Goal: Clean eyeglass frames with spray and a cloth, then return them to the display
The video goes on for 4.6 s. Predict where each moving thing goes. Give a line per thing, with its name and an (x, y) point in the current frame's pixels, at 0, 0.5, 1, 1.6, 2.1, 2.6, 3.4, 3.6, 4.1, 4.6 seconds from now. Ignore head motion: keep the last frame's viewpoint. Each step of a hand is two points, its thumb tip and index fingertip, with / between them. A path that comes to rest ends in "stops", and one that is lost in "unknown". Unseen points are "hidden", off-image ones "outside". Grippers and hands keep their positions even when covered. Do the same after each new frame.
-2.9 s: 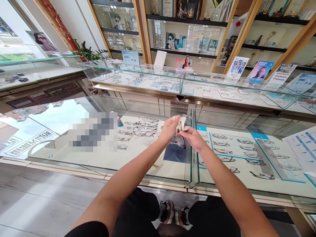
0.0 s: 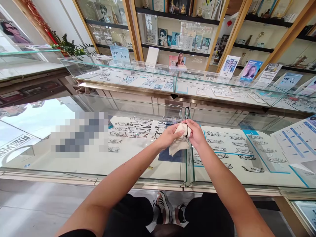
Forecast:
black half-rim eyeglasses: (187, 122) (186, 122) (183, 123) (184, 122) (183, 122) (185, 120) (200, 115) (200, 115) (194, 117) (196, 116)
cream cleaning cloth: (180, 139) (179, 138) (178, 138) (179, 139) (178, 137) (178, 136) (190, 145) (194, 146) (187, 134) (188, 141)
left hand: (186, 130)/(189, 128) (183, 125)/(187, 127) (182, 123)/(185, 129) (183, 123)/(186, 127) (182, 121)/(184, 128) (184, 123)/(184, 129) (189, 133)/(189, 136) (192, 138)/(192, 137) (186, 129)/(187, 130) (188, 132)/(189, 134)
right hand: (185, 120)/(183, 123) (184, 121)/(182, 124) (184, 122)/(182, 125) (185, 121)/(183, 124) (183, 122)/(183, 126) (184, 122)/(183, 125) (203, 113)/(201, 115) (202, 114)/(201, 116) (191, 118)/(191, 121) (194, 117)/(193, 121)

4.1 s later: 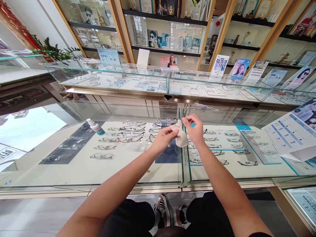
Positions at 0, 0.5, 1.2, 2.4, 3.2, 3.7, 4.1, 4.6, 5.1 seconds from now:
black half-rim eyeglasses: (186, 117) (188, 116) (190, 114) (177, 117) (178, 74) (175, 74) stops
cream cleaning cloth: (181, 135) (182, 142) (186, 157) (183, 156) stops
left hand: (179, 130)/(180, 131) (181, 133)/(182, 135) (184, 147)/(185, 148) (170, 122)/(161, 107) (171, 84)/(150, 55) (168, 83)/(151, 63) (169, 83)/(150, 61) stops
right hand: (184, 118)/(184, 122) (186, 117)/(186, 122) (192, 116)/(191, 120) (196, 119)/(196, 108) (190, 86)/(203, 61) (189, 88)/(197, 65) (188, 89)/(195, 67) (187, 89)/(193, 70) (190, 88)/(197, 64)

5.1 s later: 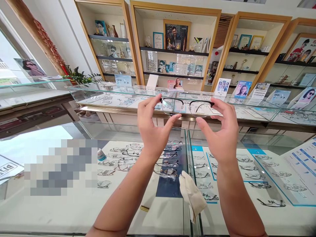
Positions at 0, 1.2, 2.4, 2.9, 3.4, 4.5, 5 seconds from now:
black half-rim eyeglasses: (186, 106) (186, 107) (188, 110) (190, 111) (186, 115) (191, 113) (184, 116)
left hand: (179, 114)/(164, 95) (180, 114)/(165, 97) (183, 116)/(168, 96) (184, 117)/(172, 97) (190, 125)/(187, 104) (187, 119)/(185, 119) (188, 120)/(185, 124)
right hand: (202, 119)/(210, 98) (201, 119)/(209, 97) (215, 110)/(206, 105) (214, 111)/(205, 108) (199, 120)/(198, 123) (198, 116)/(197, 119) (190, 123)/(185, 125)

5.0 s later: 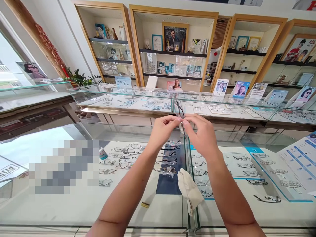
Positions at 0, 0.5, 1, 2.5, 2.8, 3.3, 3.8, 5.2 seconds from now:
black half-rim eyeglasses: (180, 115) (149, 132) (151, 137) hidden hidden hidden hidden hidden
cream cleaning cloth: (190, 190) (190, 190) (190, 190) (190, 190) (190, 190) (190, 190) (190, 190) (238, 184)
white drawer with gold front: hidden (144, 233) (144, 233) (144, 233) (144, 233) (149, 231) outside outside
left hand: (184, 119)/(182, 123) (147, 135)/(147, 136) (145, 142)/(144, 138) outside outside (113, 233)/(116, 230) outside unknown
right hand: (186, 122)/(181, 124) (200, 146)/(211, 155) (225, 194)/(235, 214) (226, 191)/(233, 207) (227, 191)/(234, 208) (226, 190)/(232, 205) (227, 190)/(236, 206) (233, 186)/(234, 176)

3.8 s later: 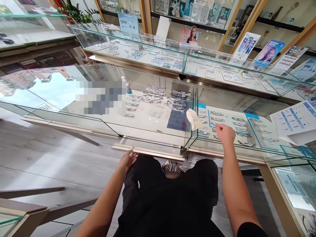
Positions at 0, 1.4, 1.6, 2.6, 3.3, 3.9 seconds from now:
black half-rim eyeglasses: hidden hidden hidden (175, 93) (181, 92) (163, 103)
cream cleaning cloth: (194, 119) (227, 122) (227, 123) (227, 128) (227, 128) hidden
white drawer with gold front: (149, 149) (145, 155) stops
right hand: (218, 125)/(221, 132) (223, 123)/(226, 118) (212, 110)/(212, 108) (180, 95)/(181, 95) (185, 95)/(185, 96) (168, 105)/(170, 106)

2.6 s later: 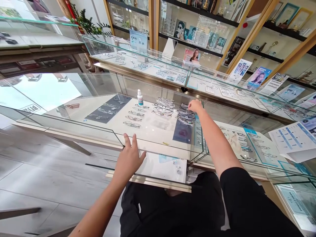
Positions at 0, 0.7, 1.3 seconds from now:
black half-rim eyeglasses: (185, 107) (190, 107) (181, 118)
right hand: (189, 109)/(190, 110) (193, 110)/(194, 110) (185, 121)/(187, 121)

